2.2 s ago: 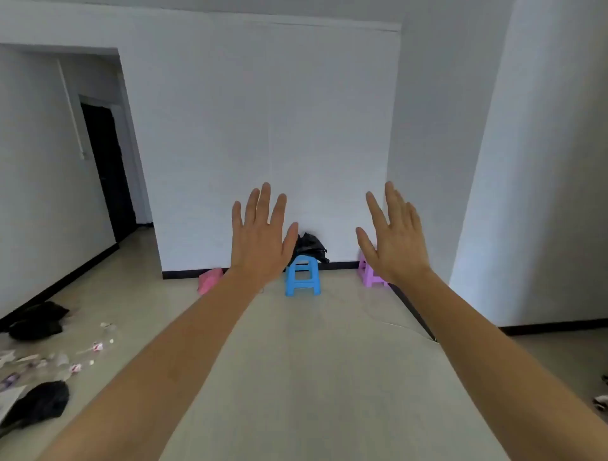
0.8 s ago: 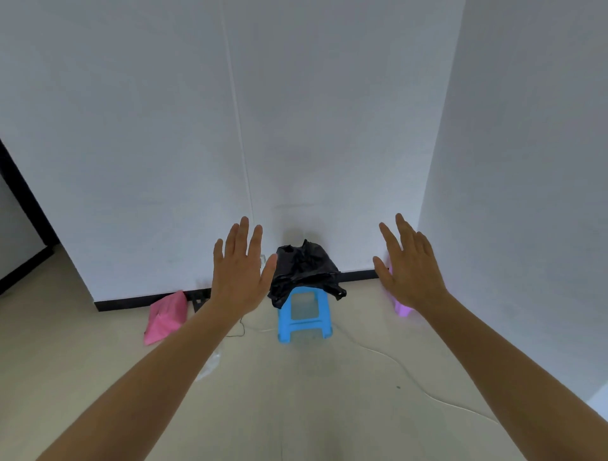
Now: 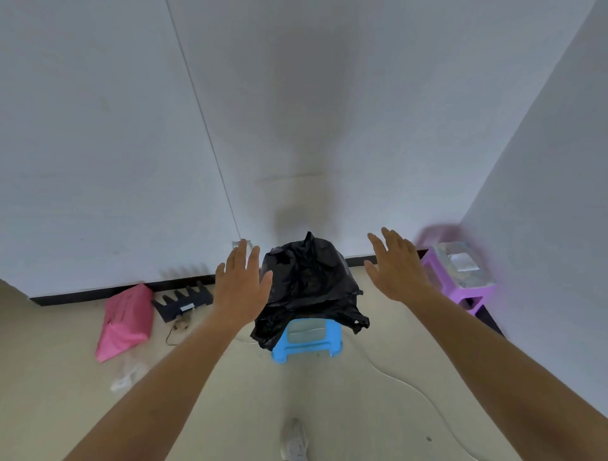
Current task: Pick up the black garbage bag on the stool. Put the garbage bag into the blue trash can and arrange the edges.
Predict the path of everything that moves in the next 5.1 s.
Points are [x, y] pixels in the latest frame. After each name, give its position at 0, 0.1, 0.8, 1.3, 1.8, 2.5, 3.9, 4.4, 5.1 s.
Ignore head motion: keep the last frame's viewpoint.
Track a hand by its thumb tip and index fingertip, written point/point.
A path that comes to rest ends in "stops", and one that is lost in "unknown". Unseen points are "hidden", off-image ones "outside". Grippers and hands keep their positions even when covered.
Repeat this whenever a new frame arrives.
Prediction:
black garbage bag: [308, 281] [308, 281] [308, 281] [317, 256] [453, 295] hidden hidden hidden hidden
left hand: [269, 271]/[255, 248] [272, 261]/[261, 244] [306, 318]/[305, 304] [299, 260]/[297, 252] [390, 271]/[408, 260] unknown
right hand: [367, 258]/[373, 231] [359, 250]/[364, 226] [344, 303]/[346, 277] [352, 247]/[348, 242] [503, 350]/[512, 355] unknown

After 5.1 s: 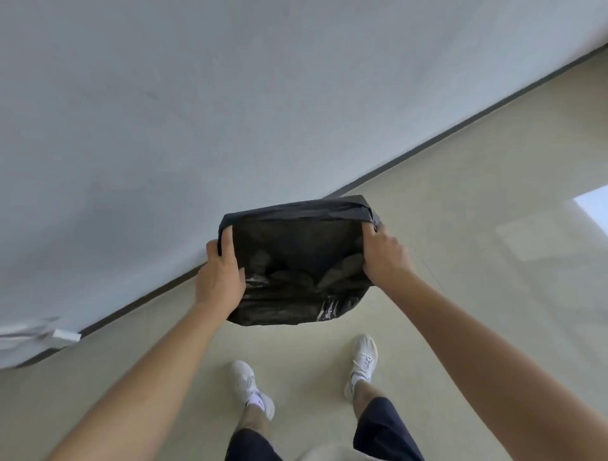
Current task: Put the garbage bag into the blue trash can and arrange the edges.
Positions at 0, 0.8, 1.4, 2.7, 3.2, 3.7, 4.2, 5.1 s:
black garbage bag: [296, 264] [285, 260] [301, 249] [299, 250] [300, 259] [299, 259] [300, 257] [296, 238]
blue perforated trash can: [319, 232] [319, 232] [319, 232] [319, 232] [305, 253] [307, 263] [308, 266] [296, 254]
left hand: [242, 271]/[226, 229] [260, 276]/[251, 248] [290, 249]/[291, 232] [279, 228]/[276, 226] [281, 233]/[278, 231] [275, 232]/[273, 232] [284, 236]/[271, 242] [312, 261]/[310, 252]
right hand: [374, 259]/[367, 226] [320, 258]/[313, 242] [320, 239]/[310, 225] [312, 228]/[313, 217] [309, 234]/[315, 231] [310, 222]/[305, 221] [315, 220]/[307, 219] [334, 228]/[333, 228]

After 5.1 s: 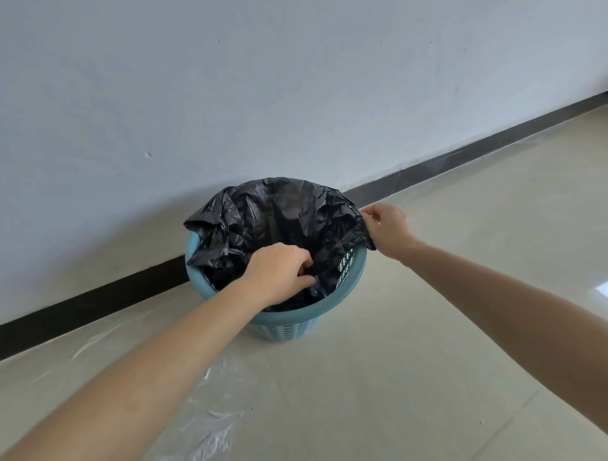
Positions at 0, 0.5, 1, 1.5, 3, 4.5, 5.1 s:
black garbage bag: [280, 228] [282, 238] [287, 242] [281, 259] [280, 274] [283, 277] [298, 268]
blue perforated trash can: [278, 266] [278, 266] [278, 266] [278, 266] [278, 266] [300, 292] [304, 285]
left hand: [318, 275]/[313, 259] [351, 272]/[357, 271] [286, 273]/[313, 257] [267, 256]/[241, 278] [220, 302]/[213, 313] [207, 281]/[219, 290] [226, 271]/[236, 219]
right hand: [362, 211]/[359, 217] [373, 244]/[371, 242] [377, 271]/[368, 265] [342, 283]/[332, 256] [331, 325]/[320, 329] [229, 206]/[231, 221] [346, 227]/[334, 202]

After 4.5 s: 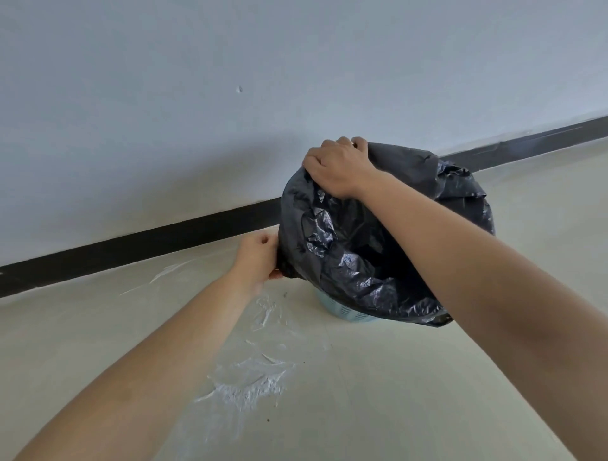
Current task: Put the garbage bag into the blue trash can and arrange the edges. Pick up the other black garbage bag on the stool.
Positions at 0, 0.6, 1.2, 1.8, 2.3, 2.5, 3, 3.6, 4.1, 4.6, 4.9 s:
black garbage bag: [371, 242] [389, 235] [379, 212] [365, 192] hidden hidden hidden hidden hidden hidden hidden
blue perforated trash can: [366, 261] [372, 254] [355, 233] [355, 233] [355, 233] [355, 233] hidden hidden hidden hidden hidden
left hand: [279, 234]/[290, 244] [302, 226]/[317, 173] [316, 211]/[296, 158] [327, 208]/[301, 174] unknown
right hand: [313, 158]/[310, 175] [439, 198]/[428, 168] [440, 213]/[436, 166] [427, 189]/[438, 158] unknown

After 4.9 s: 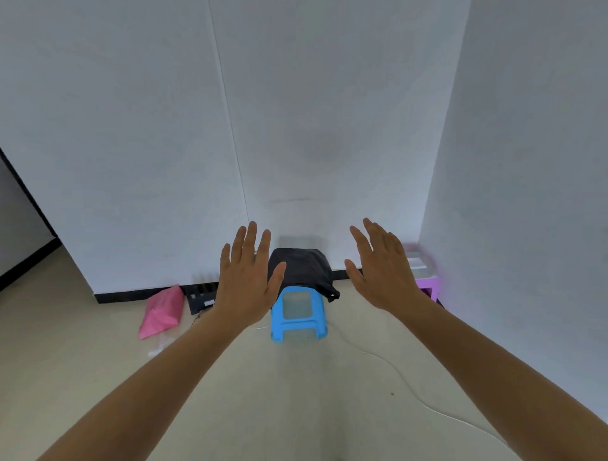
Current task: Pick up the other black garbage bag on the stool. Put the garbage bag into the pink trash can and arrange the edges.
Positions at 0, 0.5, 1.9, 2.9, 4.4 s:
black garbage bag: [302, 270] [302, 270] [296, 255] [391, 282] hidden
left hand: [280, 263]/[264, 234] [272, 203]/[263, 193] [285, 266]/[282, 262] [407, 241]/[422, 239] unknown
right hand: [348, 259]/[356, 227] [316, 205]/[320, 192] [312, 257]/[311, 258] [441, 310]/[453, 300] unknown

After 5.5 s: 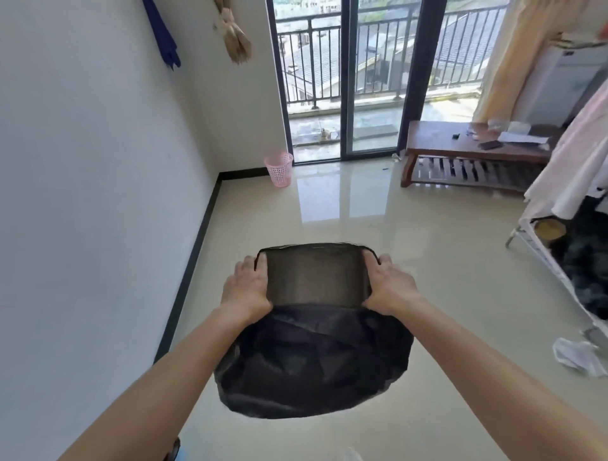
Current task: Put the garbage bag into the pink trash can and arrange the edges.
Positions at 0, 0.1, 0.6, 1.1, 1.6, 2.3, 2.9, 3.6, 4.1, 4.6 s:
black garbage bag: [313, 333] [302, 279] [263, 172] [276, 133] [266, 109] [273, 104] [273, 135] [279, 166] stops
left hand: [269, 301]/[261, 251] [260, 264]/[251, 216] [236, 157]/[229, 134] [257, 121]/[257, 101] [249, 101]/[246, 86] [262, 108]/[258, 95] [266, 141]/[260, 134] [271, 162]/[273, 159] [269, 157]/[271, 156] [263, 158]/[266, 156]
right hand: [369, 302]/[365, 253] [353, 256]/[347, 210] [292, 149]/[288, 129] [298, 125]/[301, 110] [283, 97]/[283, 89] [289, 103]/[288, 97] [281, 135]/[281, 128] [283, 163]/[281, 164] [277, 157]/[281, 160] [289, 152]/[287, 151]

